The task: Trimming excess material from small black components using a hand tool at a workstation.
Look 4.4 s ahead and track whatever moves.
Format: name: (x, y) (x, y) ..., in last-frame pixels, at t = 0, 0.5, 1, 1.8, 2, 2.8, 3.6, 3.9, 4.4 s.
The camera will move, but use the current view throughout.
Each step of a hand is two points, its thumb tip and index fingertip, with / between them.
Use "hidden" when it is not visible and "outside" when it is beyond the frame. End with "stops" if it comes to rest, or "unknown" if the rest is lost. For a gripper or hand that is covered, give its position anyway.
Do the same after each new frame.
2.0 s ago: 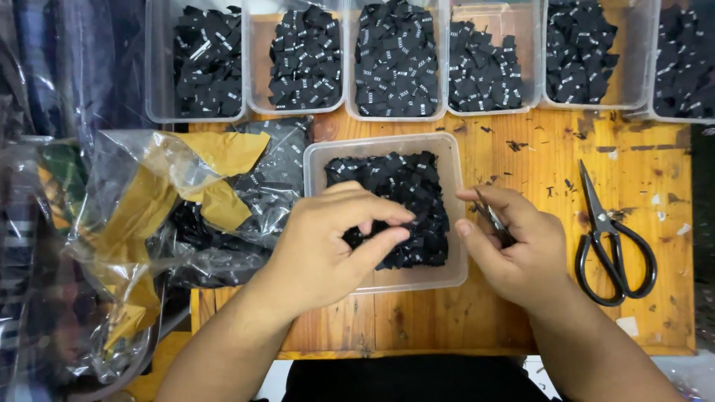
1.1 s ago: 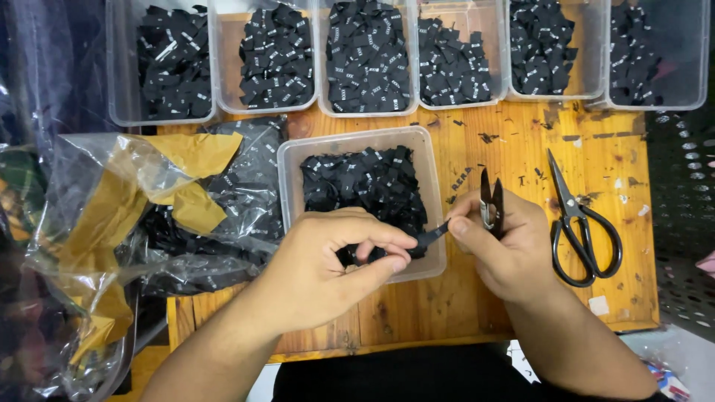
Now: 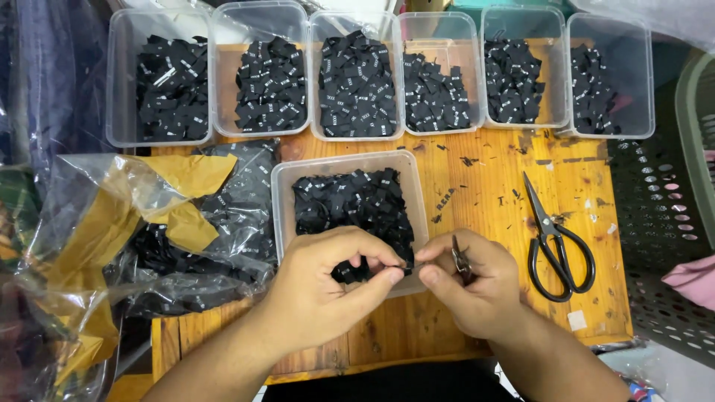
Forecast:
small black thread snips: (460, 262) (454, 277) (457, 270) (420, 271) (420, 273) stops
small black fabric label: (408, 268) (407, 264) (385, 260) (390, 261) (391, 265) stops
left hand: (398, 272)/(399, 269) (404, 269)/(401, 262) (383, 266)/(378, 247) (385, 262)/(376, 239) (388, 265)/(379, 242) (393, 271)/(378, 240) stops
right hand: (424, 270)/(421, 258) (413, 280)/(416, 272) (425, 275)/(417, 264) (420, 289)/(406, 271) (419, 290)/(407, 277) stops

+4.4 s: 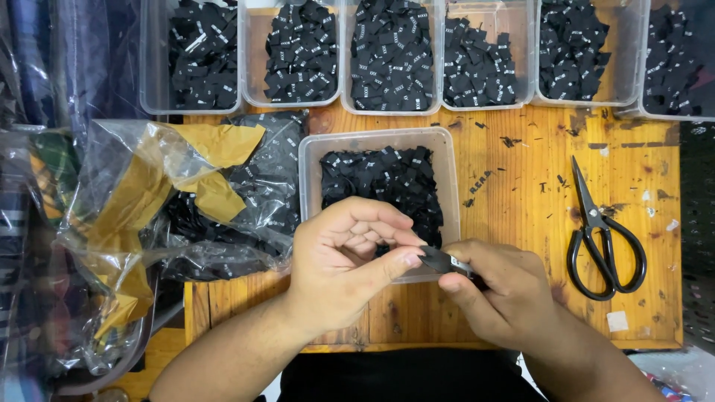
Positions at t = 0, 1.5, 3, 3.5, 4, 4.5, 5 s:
small black thread snips: (452, 265) (482, 238) (503, 242) (490, 253) (488, 249) (471, 250) (457, 256)
small black fabric label: (422, 254) (416, 245) (460, 234) (427, 251) (427, 249) (426, 241) (425, 246)
left hand: (420, 258)/(409, 223) (399, 236)/(431, 238) (425, 270)/(451, 221) (425, 259)/(438, 234) (428, 258)/(418, 248) (417, 247)/(424, 235) (420, 253)/(425, 245)
right hand: (445, 278)/(434, 264) (486, 257)/(459, 243) (468, 249)/(466, 250) (452, 260)/(452, 258) (451, 260)/(445, 244) (478, 265)/(447, 235) (453, 272)/(436, 249)

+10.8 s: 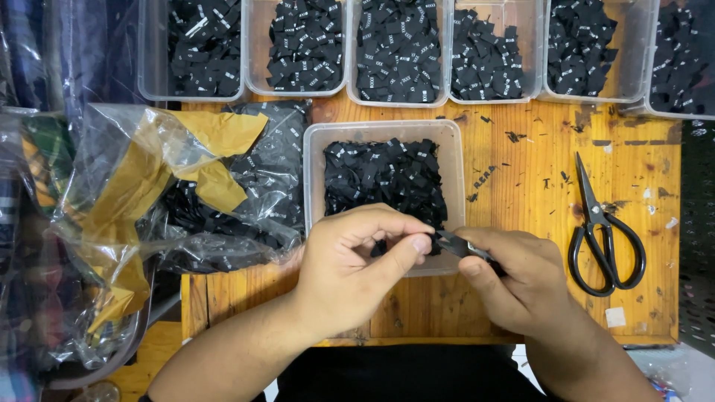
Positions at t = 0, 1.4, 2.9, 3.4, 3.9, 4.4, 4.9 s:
small black thread snips: (467, 249) (460, 247) (458, 249) (463, 247) (475, 241) (478, 242) (484, 240)
left hand: (427, 241)/(431, 235) (425, 240)/(429, 236) (423, 241)/(428, 240) (425, 241)/(428, 237) (421, 239)/(430, 227) (416, 244)/(418, 251) (420, 239)/(425, 235)
right hand: (465, 264)/(445, 241) (459, 260)/(439, 241) (453, 261)/(441, 250) (459, 258)/(441, 237) (473, 254)/(452, 229) (474, 255)/(456, 227) (480, 252)/(462, 226)

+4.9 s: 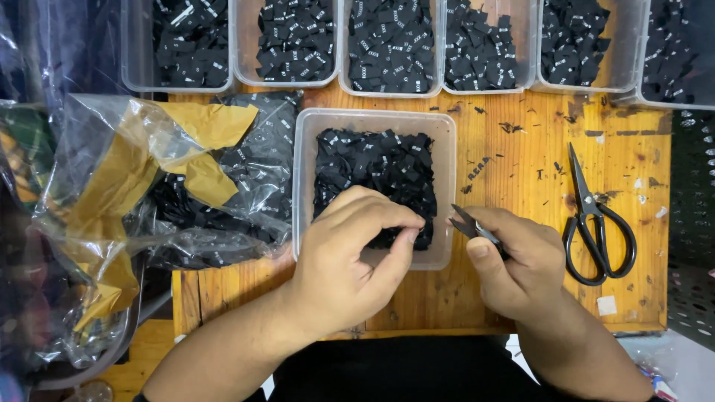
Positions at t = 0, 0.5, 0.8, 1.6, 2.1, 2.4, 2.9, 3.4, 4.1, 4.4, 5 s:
small black thread snips: (478, 230) (485, 236) (487, 249) (629, 87) (626, 93) (582, 121) (540, 148) (533, 156) (518, 162) (519, 161) (466, 237)
left hand: (414, 229)/(418, 225) (411, 237)/(419, 212) (421, 242)/(430, 226) (425, 262)/(426, 247) (379, 226)/(391, 228) (361, 193)/(383, 191) (386, 214)/(409, 224) (430, 216)/(420, 221) (387, 204)/(399, 186) (384, 204)/(393, 182) (399, 218)/(401, 191)
right hand: (473, 242)/(456, 216) (455, 229)/(455, 215) (441, 246)/(444, 228) (596, 85)/(590, 91) (604, 79)/(621, 58) (564, 117)/(554, 96) (523, 139)/(515, 119) (518, 145)/(508, 122) (499, 153)/(491, 133) (499, 152)/(493, 130) (428, 236)/(428, 233)

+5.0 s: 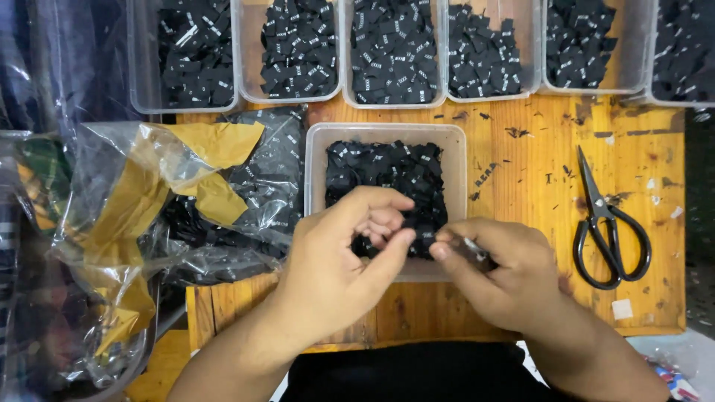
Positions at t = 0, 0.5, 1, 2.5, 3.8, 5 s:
small black thread snips: (476, 250) (482, 252) (470, 247) (454, 253) (463, 251) (473, 244)
left hand: (408, 236)/(409, 209) (431, 248)/(434, 248) (418, 246)/(410, 233) (416, 250)/(418, 238) (414, 248)/(412, 211) (410, 246)/(426, 234)
right hand: (437, 250)/(438, 246) (441, 255)/(439, 260) (478, 266)/(454, 226) (454, 267)/(439, 248) (461, 265)/(442, 242) (475, 257)/(454, 231)

